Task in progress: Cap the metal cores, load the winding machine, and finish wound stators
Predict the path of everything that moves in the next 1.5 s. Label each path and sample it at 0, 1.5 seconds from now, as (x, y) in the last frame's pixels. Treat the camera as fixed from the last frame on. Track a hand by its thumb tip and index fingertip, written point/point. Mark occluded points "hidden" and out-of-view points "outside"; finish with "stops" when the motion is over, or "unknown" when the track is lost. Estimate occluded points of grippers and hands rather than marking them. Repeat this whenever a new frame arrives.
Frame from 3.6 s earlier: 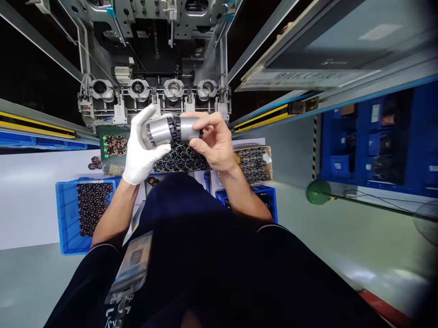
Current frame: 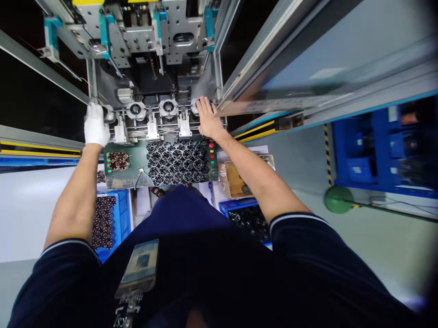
left hand: (109, 128)/(96, 107) (139, 184)/(133, 183)
right hand: (197, 124)/(199, 100) (194, 137)/(189, 122)

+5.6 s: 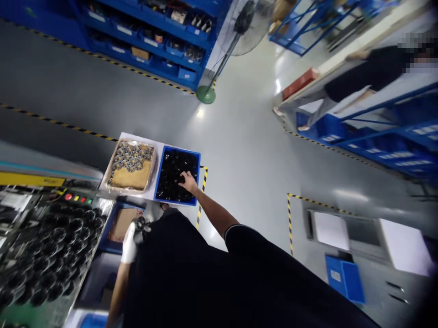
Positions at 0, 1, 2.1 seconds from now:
pair of metal stator cores: hidden (115, 237) outside
handful of black plastic caps: (182, 179) (136, 217) (48, 314)
right hand: (177, 181)/(179, 176) (126, 232)/(126, 211) outside

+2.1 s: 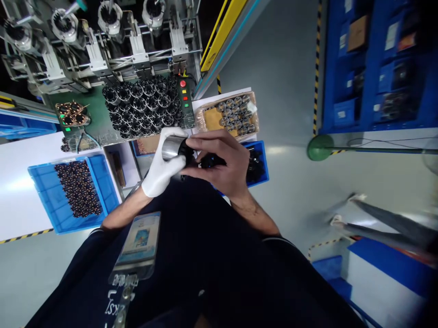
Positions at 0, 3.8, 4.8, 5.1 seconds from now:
pair of metal stator cores: (175, 151) (188, 164) (185, 170) (184, 176)
handful of black plastic caps: hidden (243, 171) (217, 170) (216, 174)
left hand: (182, 154)/(184, 137) (186, 144)/(197, 155) (186, 172)/(192, 154) (179, 173)/(192, 162)
right hand: (181, 165)/(188, 143) (238, 169)/(240, 167) (202, 185)/(203, 171) (201, 189)/(198, 173)

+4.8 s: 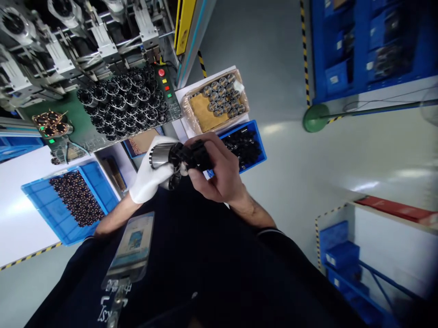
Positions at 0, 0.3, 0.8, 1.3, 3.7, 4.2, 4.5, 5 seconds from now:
pair of metal stator cores: (168, 162) (167, 169) (174, 173) (171, 170) (134, 151) (103, 107) (107, 108) (96, 116)
handful of black plastic caps: (196, 156) (198, 161) (211, 155) (199, 161) hidden hidden hidden hidden
left hand: (166, 164)/(174, 145) (159, 166)/(176, 153) (157, 150)/(182, 153) (157, 151)/(175, 149) (137, 144)/(136, 139) (122, 115)/(112, 104) (123, 113)/(114, 102) (106, 118)/(86, 108)
right hand: (183, 174)/(183, 160) (186, 179)/(180, 163) (188, 159)/(178, 158) (176, 176)/(177, 152) (121, 166)/(104, 129) (164, 163)/(162, 152) (166, 163)/(164, 155) (196, 159)/(194, 151)

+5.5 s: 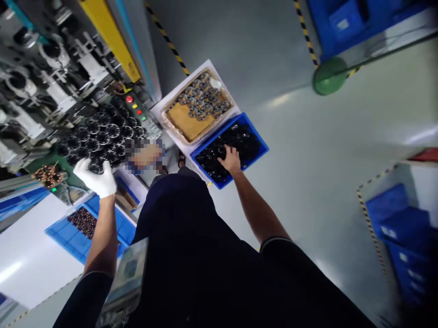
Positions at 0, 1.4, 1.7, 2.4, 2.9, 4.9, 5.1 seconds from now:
pair of metal stator cores: hidden (188, 140) (169, 177) (110, 204) (110, 201) (156, 194) (158, 187)
handful of black plastic caps: (223, 152) (228, 157) (190, 182) (107, 223) (123, 214) hidden hidden
left hand: (106, 161)/(92, 155) (194, 140)/(198, 136) (144, 165)/(178, 145) (82, 207)/(112, 178) (95, 196)/(109, 178) (141, 178)/(162, 182) (136, 171)/(160, 175)
right hand: (220, 158)/(226, 146) (221, 156)/(223, 146) (178, 190)/(181, 168) (106, 225)/(92, 213) (119, 213)/(103, 200) (189, 183)/(182, 175) (226, 172)/(221, 165)

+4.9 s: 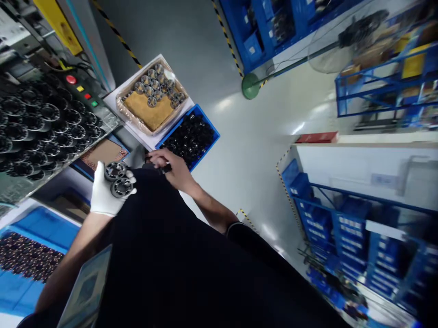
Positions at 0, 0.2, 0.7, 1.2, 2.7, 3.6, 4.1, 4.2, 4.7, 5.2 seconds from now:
pair of metal stator cores: (119, 179) (121, 173) (129, 168) (124, 173) (64, 182) hidden hidden hidden (84, 182) (58, 136)
handful of black plastic caps: hidden hidden (192, 153) (189, 143) (131, 185) (71, 198) (71, 198) (64, 201) hidden hidden
left hand: (97, 164)/(124, 166) (89, 158)/(122, 160) (100, 151)/(134, 156) (105, 152)/(128, 157) (46, 170)/(63, 153) unknown
right hand: (155, 162)/(147, 156) (189, 156)/(184, 151) (187, 153)/(190, 151) (180, 143)/(181, 135) (130, 186)/(101, 182) (89, 205)/(51, 194) (65, 216)/(66, 193) (63, 217)/(63, 195) (46, 211)/(19, 159) (136, 169)/(132, 155)

